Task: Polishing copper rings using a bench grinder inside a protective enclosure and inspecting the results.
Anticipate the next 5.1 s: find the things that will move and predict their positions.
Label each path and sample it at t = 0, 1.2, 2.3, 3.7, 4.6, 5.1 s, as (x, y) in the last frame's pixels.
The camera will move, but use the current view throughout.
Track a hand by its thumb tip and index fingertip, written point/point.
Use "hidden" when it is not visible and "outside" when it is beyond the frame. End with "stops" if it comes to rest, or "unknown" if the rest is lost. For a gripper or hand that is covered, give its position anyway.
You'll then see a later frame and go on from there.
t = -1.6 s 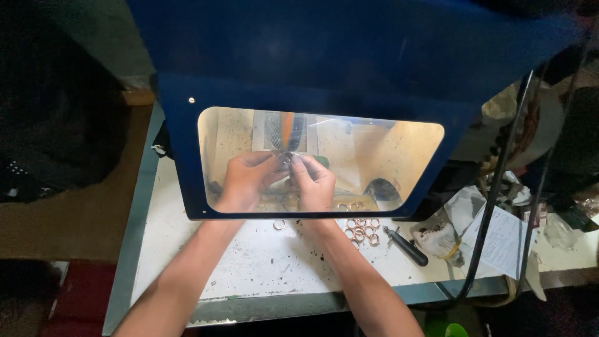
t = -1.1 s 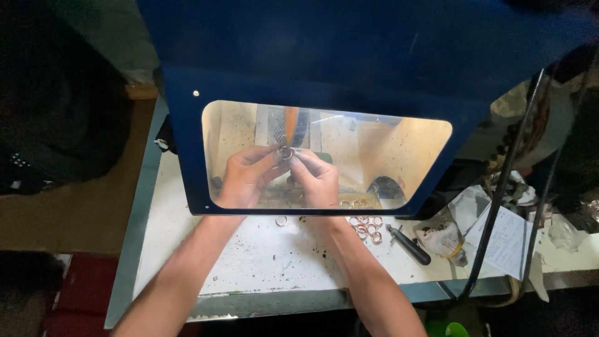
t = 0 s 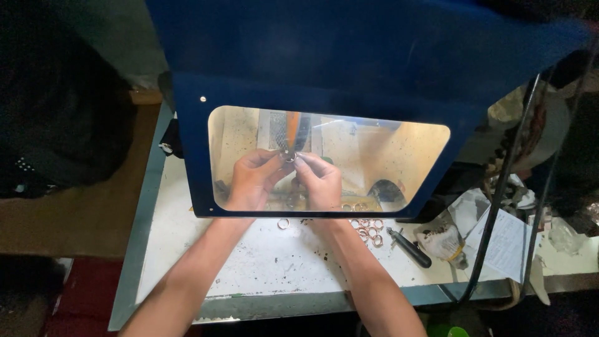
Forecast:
left hand: (289, 153)/(285, 154) (286, 149)/(282, 149) (292, 163)/(283, 159) (292, 153)/(286, 148) (282, 157)/(278, 144) (287, 156)/(277, 143)

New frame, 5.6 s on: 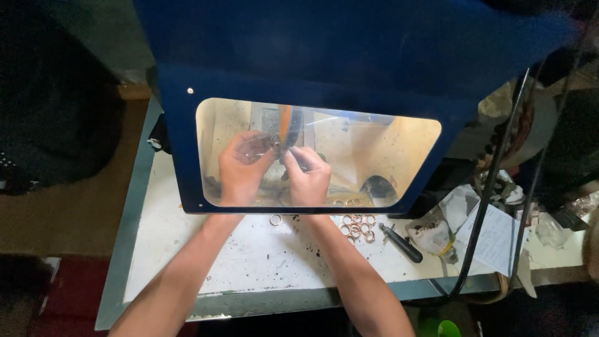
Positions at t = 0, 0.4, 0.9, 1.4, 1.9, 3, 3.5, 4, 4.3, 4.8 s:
copper ring: (278, 146) (277, 148) (284, 151) (277, 147) (282, 150) (283, 148) (280, 147) (279, 147) (277, 146) (263, 144)
left hand: (277, 151)/(265, 135) (274, 151)/(261, 133) (280, 154)/(264, 133) (274, 147)/(258, 131) (278, 157)/(264, 132) (278, 150)/(267, 138) (276, 153)/(264, 138) (277, 151)/(263, 136) (276, 147)/(261, 135) (263, 144)/(248, 132)

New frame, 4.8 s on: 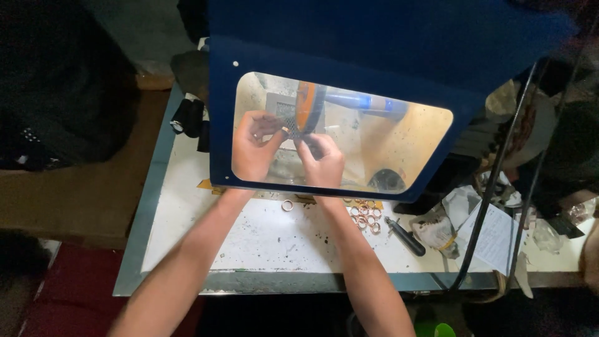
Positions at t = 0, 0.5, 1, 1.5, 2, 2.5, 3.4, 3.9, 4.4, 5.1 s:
copper ring: (285, 129) (285, 129) (281, 131) (279, 130) (280, 128) (285, 133) (298, 139) (297, 138) (298, 137) (297, 133)
green polishing compound block: hidden (309, 153) (297, 144) (297, 144) (300, 143) (316, 145) (335, 152) stops
left hand: (285, 129)/(272, 117) (284, 130)/(273, 115) (283, 131)/(275, 117) (282, 128)/(275, 116) (281, 126)/(273, 115) (286, 134)/(274, 118) (299, 140)/(287, 119) (294, 135)/(278, 111) stops
right hand: (297, 139)/(301, 133) (307, 161)/(310, 147) (289, 147)/(296, 134) (286, 143)/(292, 135) (286, 140)/(294, 133) (310, 150)/(318, 139) (303, 148)/(304, 138) (300, 143)/(303, 135) (303, 141)/(307, 133) (295, 135)/(298, 128)

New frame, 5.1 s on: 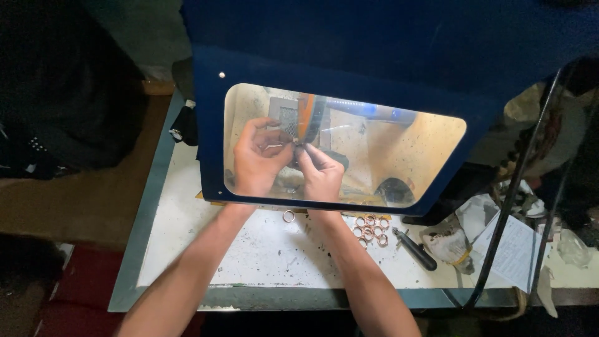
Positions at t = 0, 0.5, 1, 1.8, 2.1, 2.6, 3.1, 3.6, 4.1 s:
left hand: (293, 146)/(276, 120) (293, 144)/(279, 120) (293, 142)/(278, 117) (290, 141)/(272, 121) (296, 146)/(276, 128) (299, 152)/(280, 135) (299, 149)/(281, 128) (299, 148)/(281, 129) (295, 144)/(274, 129)
right hand: (295, 144)/(299, 135) (292, 143)/(295, 133) (291, 147)/(295, 137) (294, 147)/(300, 137) (302, 151)/(305, 141) (306, 153)/(309, 144) (304, 149)/(305, 142) (302, 147)/(304, 140) (292, 144)/(296, 138)

